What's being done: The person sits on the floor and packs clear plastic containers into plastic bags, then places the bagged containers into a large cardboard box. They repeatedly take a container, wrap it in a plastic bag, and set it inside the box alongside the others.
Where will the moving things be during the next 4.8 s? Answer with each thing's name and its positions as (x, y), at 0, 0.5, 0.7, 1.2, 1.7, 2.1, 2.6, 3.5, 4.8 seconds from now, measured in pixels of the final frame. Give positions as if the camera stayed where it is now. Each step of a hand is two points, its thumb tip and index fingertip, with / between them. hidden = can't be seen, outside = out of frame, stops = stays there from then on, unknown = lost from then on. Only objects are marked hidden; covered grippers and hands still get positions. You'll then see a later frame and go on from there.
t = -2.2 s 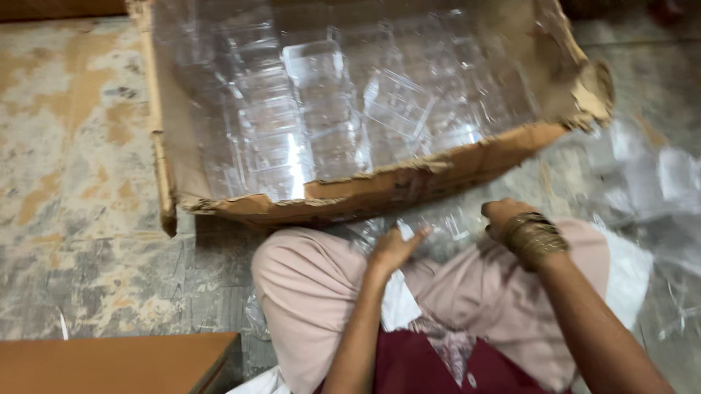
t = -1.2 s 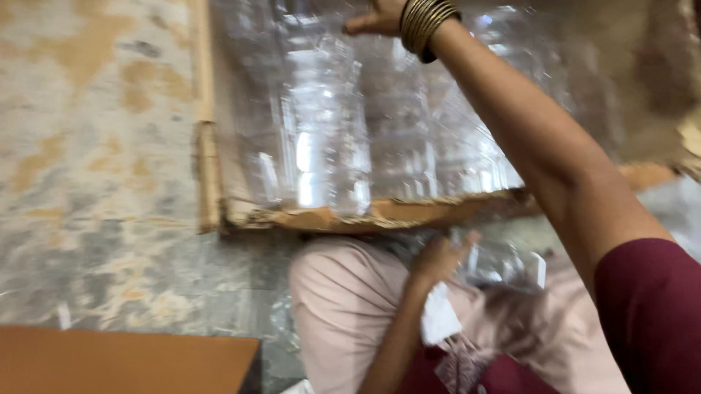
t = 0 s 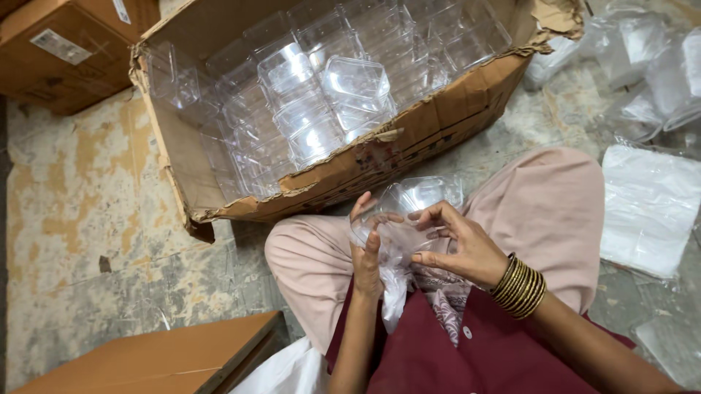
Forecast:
left hand: (373, 236)/(383, 209) (370, 231)/(383, 196) (383, 230)/(381, 196) (393, 231)/(382, 198) stops
right hand: (419, 259)/(423, 224) (426, 235)/(424, 215) (418, 253)/(427, 218) (414, 259)/(415, 190) (417, 256)/(423, 190) (412, 266)/(412, 197) (414, 264)/(409, 199) (414, 274)/(406, 211) (409, 265)/(404, 209)

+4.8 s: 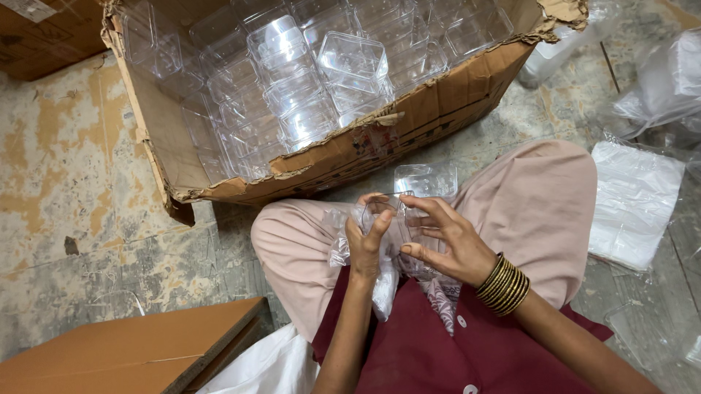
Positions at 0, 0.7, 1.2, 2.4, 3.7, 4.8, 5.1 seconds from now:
bunch of crumpled plastic bags: (381, 276) (383, 261) (383, 268) (385, 269) (378, 273) (382, 268) (382, 269)
left hand: (388, 214)/(385, 199) (377, 219)/(383, 187) (383, 210)/(384, 189) (393, 214)/(387, 189) (398, 218)/(387, 190) (378, 201)/(380, 187) (380, 202)/(383, 189)
right hand: (404, 253)/(402, 196) (416, 237)/(424, 182) (408, 252)/(404, 192) (411, 251)/(409, 195) (409, 251)/(409, 198) (410, 241)/(418, 175) (405, 250)/(405, 188)

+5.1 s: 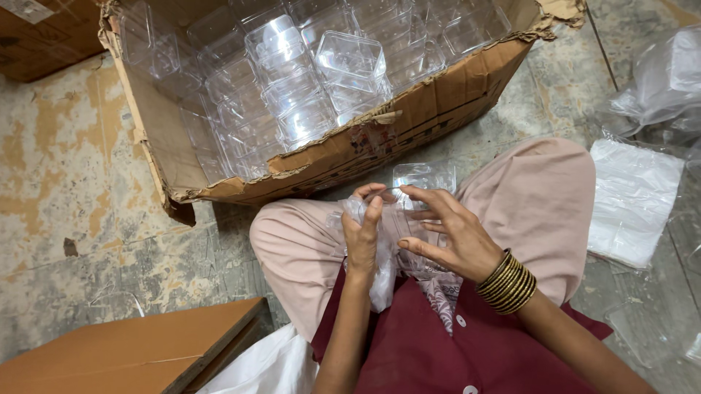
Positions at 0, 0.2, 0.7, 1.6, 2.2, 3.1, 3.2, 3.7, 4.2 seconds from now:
clear plastic container: (399, 219) (398, 218) (398, 220) (420, 192) (446, 177) (463, 177) stops
bunch of crumpled plastic bags: (381, 268) (381, 268) (384, 267) (393, 250) (383, 242) (410, 243) (414, 240) (420, 239) (420, 240)
left hand: (379, 201)/(382, 188) (382, 200)/(382, 187) (383, 204)/(382, 188) (387, 198)/(379, 172) (374, 213)/(377, 190) (410, 203)/(409, 193) (410, 205)/(407, 197) (416, 201)/(415, 194) (413, 200)/(412, 205)
right hand: (404, 248)/(404, 187) (404, 247)/(404, 187) (404, 249)/(404, 191) (438, 216)/(446, 166) (439, 199)/(443, 129) (438, 203)/(444, 203) (442, 200)/(447, 204) (458, 194)/(452, 194) (444, 208)/(438, 203)

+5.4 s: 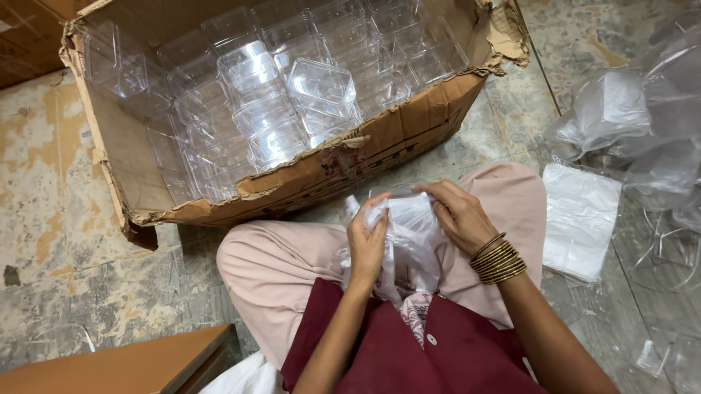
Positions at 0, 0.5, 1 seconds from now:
clear plastic container: (410, 217) (407, 239) (516, 179)
bunch of crumpled plastic bags: (389, 263) (362, 259) (410, 247)
thin translucent plastic bag: (410, 221) (406, 240) (511, 178)
left hand: (387, 212)/(388, 193) (381, 217)/(384, 207) (389, 212)/(393, 207)
right hand: (434, 203)/(420, 188) (421, 225)/(415, 196) (573, 188)/(567, 194)

